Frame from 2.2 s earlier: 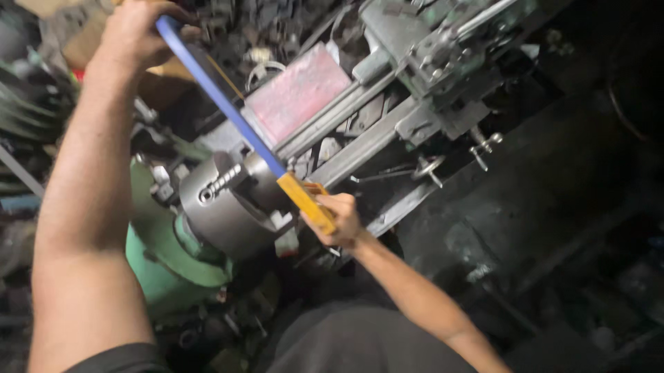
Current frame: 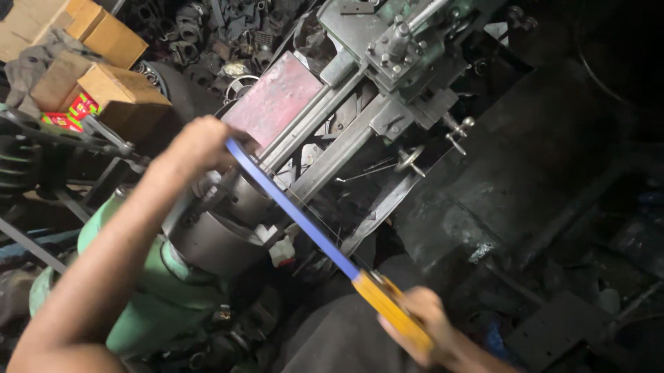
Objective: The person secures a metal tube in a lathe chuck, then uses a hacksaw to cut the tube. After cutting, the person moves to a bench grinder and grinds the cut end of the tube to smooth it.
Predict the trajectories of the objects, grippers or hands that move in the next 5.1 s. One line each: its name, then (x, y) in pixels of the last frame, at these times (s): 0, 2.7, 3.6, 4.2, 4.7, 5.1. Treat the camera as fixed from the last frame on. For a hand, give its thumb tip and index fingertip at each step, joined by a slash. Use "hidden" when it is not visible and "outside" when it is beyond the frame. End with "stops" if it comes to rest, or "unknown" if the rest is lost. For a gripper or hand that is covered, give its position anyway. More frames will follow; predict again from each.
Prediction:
blue and yellow hacksaw: (324, 243) (281, 210) (243, 151) (212, 141) (334, 164) (333, 137)
left hand: (248, 148)/(243, 140) (208, 116)/(196, 109) unknown
right hand: (377, 313)/(380, 306) (336, 270)/(345, 268) (309, 233)/(320, 238) (300, 207)/(310, 212) (379, 224)/(382, 219) (388, 192)/(381, 188)

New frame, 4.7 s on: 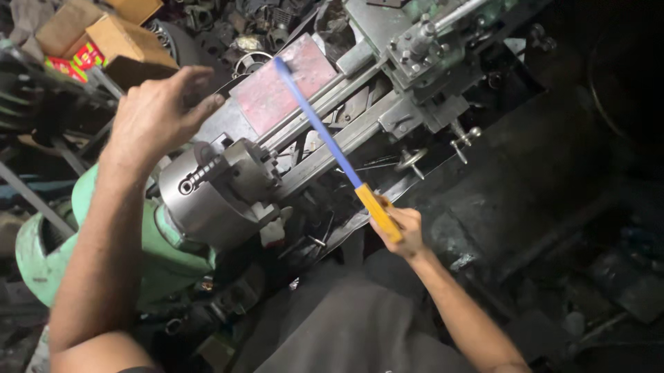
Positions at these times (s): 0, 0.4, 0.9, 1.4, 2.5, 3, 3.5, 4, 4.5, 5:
blue and yellow hacksaw: (337, 153) (342, 126) stops
steel T-handle chuck key: (324, 236) (324, 236) (324, 236) (309, 239) (254, 138) (212, 180) (217, 143) (213, 143) (205, 144) (225, 115)
round steel lathe chuck: (213, 197) (213, 197) (213, 197) (213, 197) (239, 176) (208, 188) (221, 185) stops
left hand: (221, 107)/(206, 74) (220, 147)/(208, 134) (329, 237)/(323, 234) (325, 230)/(317, 225) (264, 213)/(251, 227) (231, 188)/(209, 186) (240, 153)/(224, 152) (238, 155)/(225, 156) (236, 154)/(227, 164) (236, 132)/(223, 101)
right hand: (372, 218)/(376, 214) (385, 189)/(379, 185) (383, 193)/(367, 171) (334, 217)/(325, 211) (272, 131)/(269, 123) (255, 159)/(227, 150) (325, 50)/(317, 41) (265, 25)/(258, 31) (276, 96)/(279, 102) (294, 139)/(293, 134)

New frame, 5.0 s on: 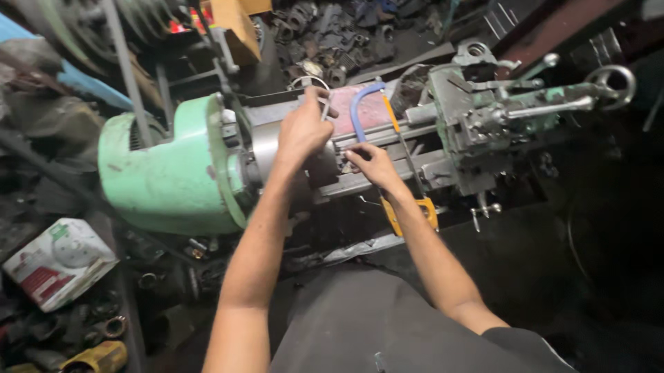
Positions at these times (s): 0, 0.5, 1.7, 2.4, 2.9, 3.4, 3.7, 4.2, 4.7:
steel T-handle chuck key: (326, 107) (308, 101) hidden hidden hidden hidden hidden hidden hidden
short metal tube piece: (348, 154) (363, 143) (357, 311) outside outside outside outside outside outside
small hollow metal sleeve: hidden hidden (345, 293) outside outside outside outside outside outside
left hand: (320, 125)/(321, 97) (311, 124)/(298, 97) (360, 300)/(340, 286) outside outside outside outside outside outside
right hand: (347, 154)/(345, 150) (361, 147)/(359, 145) (355, 273)/(344, 262) outside outside outside outside outside outside

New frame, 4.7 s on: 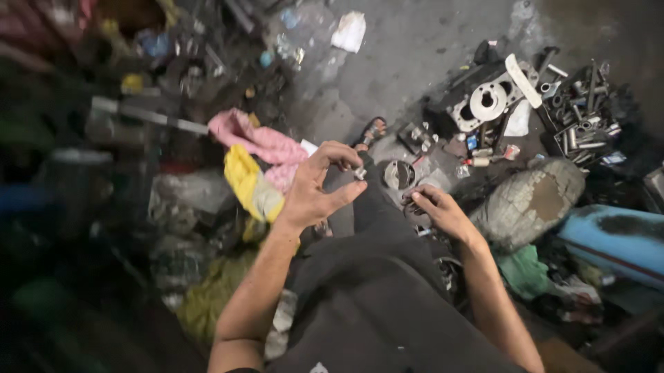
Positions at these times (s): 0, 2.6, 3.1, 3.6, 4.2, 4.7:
short metal tube piece: (411, 196) hidden hidden outside outside outside
left hand: (360, 187)/(355, 165) outside unknown

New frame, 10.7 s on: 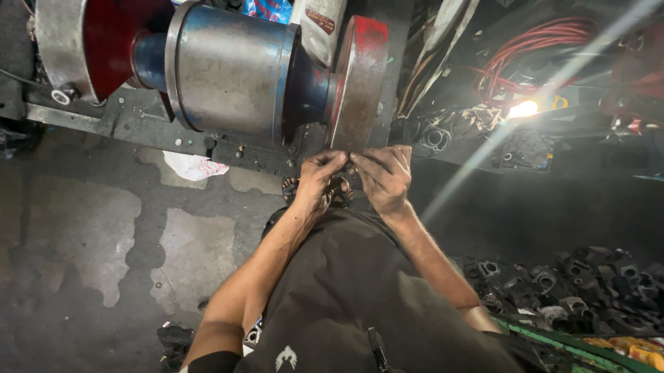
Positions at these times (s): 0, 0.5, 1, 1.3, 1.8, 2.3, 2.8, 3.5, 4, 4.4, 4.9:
short metal tube piece: (349, 155) (347, 156) (349, 156) (350, 158) (349, 157) (352, 179) (364, 145) (355, 171) (353, 187) (364, 148) (361, 148)
left hand: (342, 154)/(349, 159) (339, 155)/(347, 159) (342, 153)/(348, 157) (342, 154)/(349, 159) (343, 154)/(350, 160) (347, 185)/(349, 172) (337, 184)/(337, 170) (340, 192)/(336, 170) (348, 195)/(345, 181) (345, 189)/(339, 167) (341, 193)/(336, 170)
right hand: (354, 162)/(355, 155) (353, 161)/(354, 154) (354, 160)/(355, 154) (354, 159)/(358, 155) (354, 159)/(357, 155) (359, 183)/(361, 169) (364, 152)/(371, 140) (360, 172)/(360, 163) (360, 195)/(358, 179) (361, 150)/(369, 137) (358, 146)/(366, 132)

